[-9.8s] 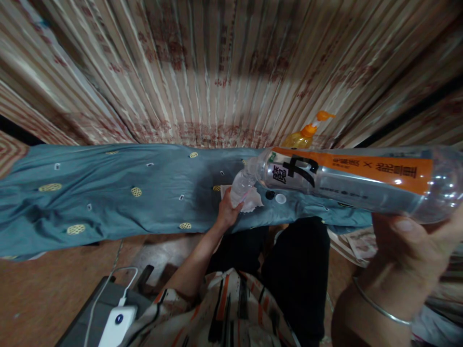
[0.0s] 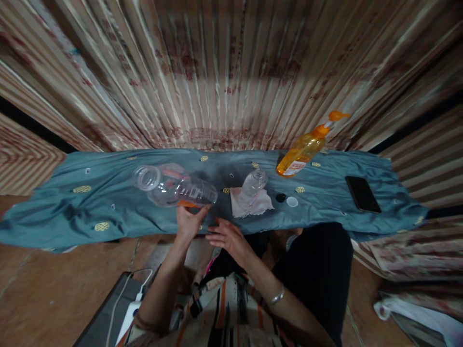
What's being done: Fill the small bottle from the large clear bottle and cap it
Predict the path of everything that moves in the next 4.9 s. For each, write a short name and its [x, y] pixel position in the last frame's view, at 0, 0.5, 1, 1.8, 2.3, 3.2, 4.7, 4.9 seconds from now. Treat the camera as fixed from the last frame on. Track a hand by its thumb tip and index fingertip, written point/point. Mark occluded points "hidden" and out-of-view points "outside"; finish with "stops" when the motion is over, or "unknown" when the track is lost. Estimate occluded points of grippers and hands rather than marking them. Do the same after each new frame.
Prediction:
large clear bottle with orange label: [181, 189] [193, 167] stops
black bottle cap: [281, 198] [281, 198] [281, 198] [280, 198] [278, 168] [260, 170] stops
left hand: [209, 203]/[196, 196] [207, 187]/[189, 175] unknown
right hand: [222, 221]/[215, 221] [267, 225]/[268, 216] [273, 199]/[277, 189] [274, 200]/[276, 192] [275, 175]/[273, 165] [258, 179]/[253, 165] [259, 179]/[258, 175] [254, 180]/[257, 171]

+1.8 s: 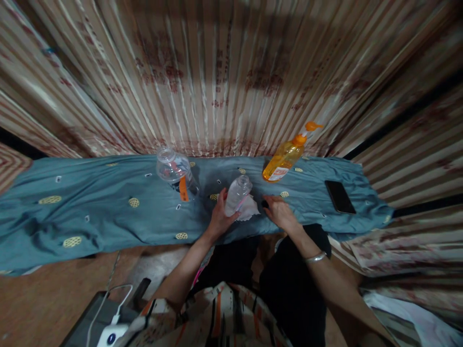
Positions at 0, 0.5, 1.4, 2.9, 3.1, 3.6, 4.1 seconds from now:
black bottle cap: [265, 203] [260, 176] [241, 178] stops
right hand: [260, 206]/[262, 198] [259, 182]/[257, 172] [242, 186]/[237, 172] [244, 186]/[242, 182] [239, 187]/[242, 179] [241, 185]/[238, 175] [239, 187]/[241, 177]

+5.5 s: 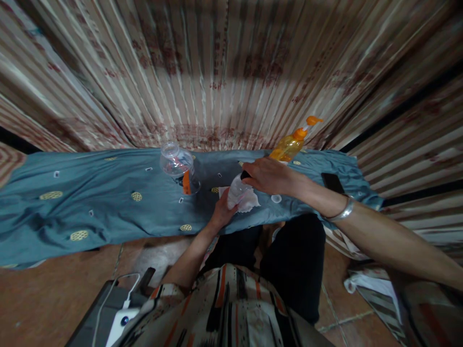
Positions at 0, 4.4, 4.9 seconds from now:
small clear bottle with pink label: [237, 192] [249, 193] [250, 192]
black bottle cap: [245, 175] [255, 179] [257, 178]
white paper tissue: [247, 201] [259, 205] [259, 197]
left hand: [238, 205]/[233, 189] [254, 218]/[240, 194] [257, 206]/[246, 186]
right hand: [243, 180]/[245, 176] [258, 206]/[268, 184] [264, 191]/[263, 175]

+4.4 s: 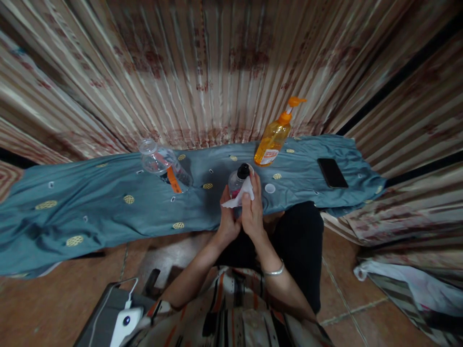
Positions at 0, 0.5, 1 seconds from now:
white paper tissue: [242, 195] [243, 188] [253, 184]
left hand: [245, 210]/[229, 187] [247, 198]/[235, 179] [248, 201]/[233, 179]
right hand: [244, 197]/[252, 174] [249, 181]/[248, 165] [243, 187]/[247, 176]

